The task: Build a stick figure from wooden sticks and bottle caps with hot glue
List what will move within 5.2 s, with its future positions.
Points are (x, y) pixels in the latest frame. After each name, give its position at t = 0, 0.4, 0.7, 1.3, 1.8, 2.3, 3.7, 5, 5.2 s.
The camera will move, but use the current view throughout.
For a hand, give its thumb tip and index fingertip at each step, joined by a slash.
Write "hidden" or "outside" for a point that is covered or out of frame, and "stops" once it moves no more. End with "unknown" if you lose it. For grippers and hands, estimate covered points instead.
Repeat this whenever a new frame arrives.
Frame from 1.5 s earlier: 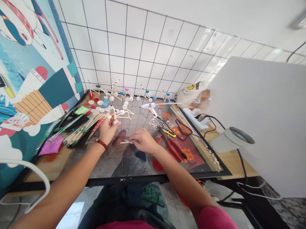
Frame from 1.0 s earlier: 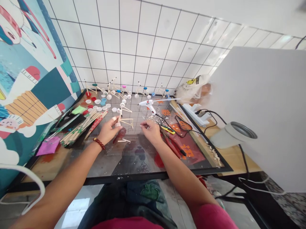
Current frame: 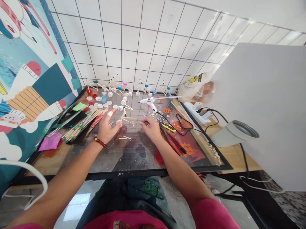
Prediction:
short wooden stick: (143, 122) (137, 120) (136, 121) (134, 125) (132, 124) (132, 124) (142, 118) (141, 124) (141, 124)
left hand: (121, 123)/(117, 110) (123, 120)/(117, 106) (128, 122)/(125, 111) (128, 126)/(127, 122) (129, 124)/(128, 124) (129, 124)/(128, 123) (125, 125)/(121, 110) (109, 124)/(108, 125) (109, 125)/(108, 127)
right hand: (141, 122)/(141, 122) (136, 122)/(135, 119) (134, 123)/(133, 121) (133, 126)/(131, 126) (132, 126)/(130, 126) (132, 125)/(130, 126) (143, 117)/(139, 119) (140, 123)/(142, 125) (140, 123)/(142, 125)

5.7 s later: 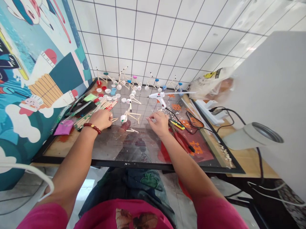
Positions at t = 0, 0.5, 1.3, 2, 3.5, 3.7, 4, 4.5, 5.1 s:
stick model with one bottle cap and black-tipped crossbar: (129, 116) (129, 116) (133, 105) (133, 108) (133, 108) (134, 105) (135, 104) (134, 108) (135, 108)
short wooden stick: (149, 118) hidden hidden hidden hidden hidden (142, 112) (143, 113) (142, 114)
left hand: (110, 121)/(110, 123) (123, 121)/(121, 110) (132, 113)/(131, 108) (114, 122)/(113, 122) (124, 112)/(121, 105) (133, 109)/(129, 99) (139, 108)/(137, 104) (139, 109)/(140, 108) (139, 109)/(141, 110)
right hand: (148, 118)/(149, 119) (137, 126)/(139, 116) (151, 113)/(150, 110) (151, 113)/(149, 112) (148, 115)/(146, 113) (144, 113)/(144, 109) (143, 111)/(142, 107) (143, 110)/(141, 109) (142, 111)/(140, 111)

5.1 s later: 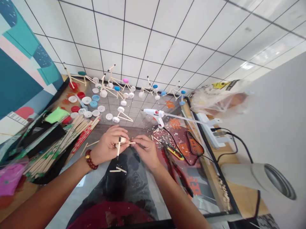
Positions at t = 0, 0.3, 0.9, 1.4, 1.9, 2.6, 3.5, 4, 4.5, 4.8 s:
triangular stick frame with two white caps: (123, 115) (123, 115) (123, 115) (123, 115) (121, 116) (157, 166) (135, 203) (131, 193) (132, 193) (133, 190)
red-handled pliers: (175, 168) (175, 168) (175, 168) (175, 168) (175, 168) (175, 168) (175, 168) (175, 168) (175, 168) (164, 183)
left hand: (128, 143)/(130, 145) (127, 143)/(130, 145) (128, 143)/(130, 144) (121, 149)/(129, 129) (115, 158)/(109, 127) (136, 195)/(136, 177) (140, 197)/(144, 191) (140, 185)/(139, 186) (145, 181)/(140, 190) (147, 179)/(142, 185)
right hand: (132, 143)/(129, 143) (133, 143)/(129, 143) (132, 143)/(130, 143) (140, 144)/(134, 136) (127, 122)/(127, 117) (151, 175)/(151, 170) (135, 200)/(135, 202) (141, 188)/(141, 189) (177, 184)/(180, 192) (168, 212)/(161, 202)

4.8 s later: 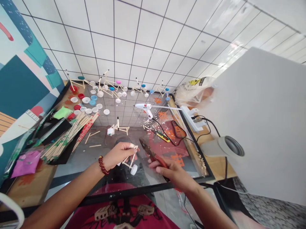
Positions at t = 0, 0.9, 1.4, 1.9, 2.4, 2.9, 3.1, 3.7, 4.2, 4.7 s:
stick model with one bottle cap and black-tipped crossbar: (117, 128) (117, 129) (122, 114) stops
triangular stick frame with two white caps: (130, 161) (120, 156) (120, 156) (120, 156) (120, 157) (125, 153) (125, 153) (122, 152) (123, 167) (120, 183)
red-handled pliers: (154, 156) (156, 142) (155, 142) (155, 142) (155, 141) (144, 147) (144, 147) (148, 145) (144, 148) (144, 158)
short wooden stick: (127, 132) (127, 132) (131, 117) stops
left hand: (139, 149)/(136, 157) (114, 139)/(113, 119) (119, 122)/(119, 112) (117, 131)/(116, 128) (121, 146)/(121, 150) (131, 145)/(131, 147) (132, 148)/(132, 146) (130, 145)/(130, 146) (129, 158)/(133, 158) (127, 174)/(132, 179)
right hand: (155, 169)/(152, 167) (154, 151)/(152, 148) (155, 151)/(152, 148) (154, 152)/(152, 149) (153, 153)/(151, 150) (145, 161)/(139, 153) (145, 162)/(140, 154) (147, 162)/(143, 152) (143, 172)/(144, 166) (152, 186)/(152, 177)

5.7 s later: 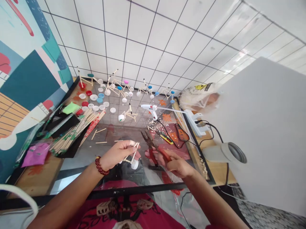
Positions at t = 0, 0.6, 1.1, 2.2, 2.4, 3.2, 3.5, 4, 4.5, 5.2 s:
triangular stick frame with two white caps: (132, 156) (132, 160) (131, 161) (129, 162) (129, 164) (130, 165) (129, 162) (130, 159) (129, 155) (115, 149)
red-handled pliers: (153, 148) (149, 152) (149, 153) (148, 153) (148, 153) (146, 153) (147, 152) (149, 147) (153, 146) (157, 150)
left hand: (140, 148)/(140, 149) (142, 152)/(140, 156) (143, 152)/(139, 156) (139, 146)/(137, 154) (141, 153)/(138, 160) (140, 152)/(140, 160) (139, 150)/(139, 157) (137, 146)/(139, 150) (137, 145)/(137, 144) (117, 134)/(120, 133)
right hand: (167, 170)/(165, 165) (166, 172)/(157, 169) (167, 173)/(156, 171) unknown

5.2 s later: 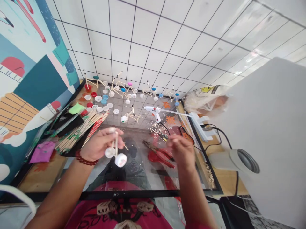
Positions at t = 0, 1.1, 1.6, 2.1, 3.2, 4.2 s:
triangular stick frame with two white caps: (116, 150) (23, 127) (114, 131) (63, 116) hidden (124, 144)
white hot glue gun: (154, 111) (154, 111) (154, 111) (154, 111) (154, 111) (166, 125)
left hand: (118, 135)/(121, 135) (6, 99)/(5, 94) (107, 116)/(108, 109) (52, 105)/(44, 101) unknown
right hand: (172, 140)/(167, 140) (274, 155)/(262, 158) (110, 165)/(122, 121) (227, 164)/(238, 156) (210, 165)/(211, 167) (162, 130)/(161, 126)

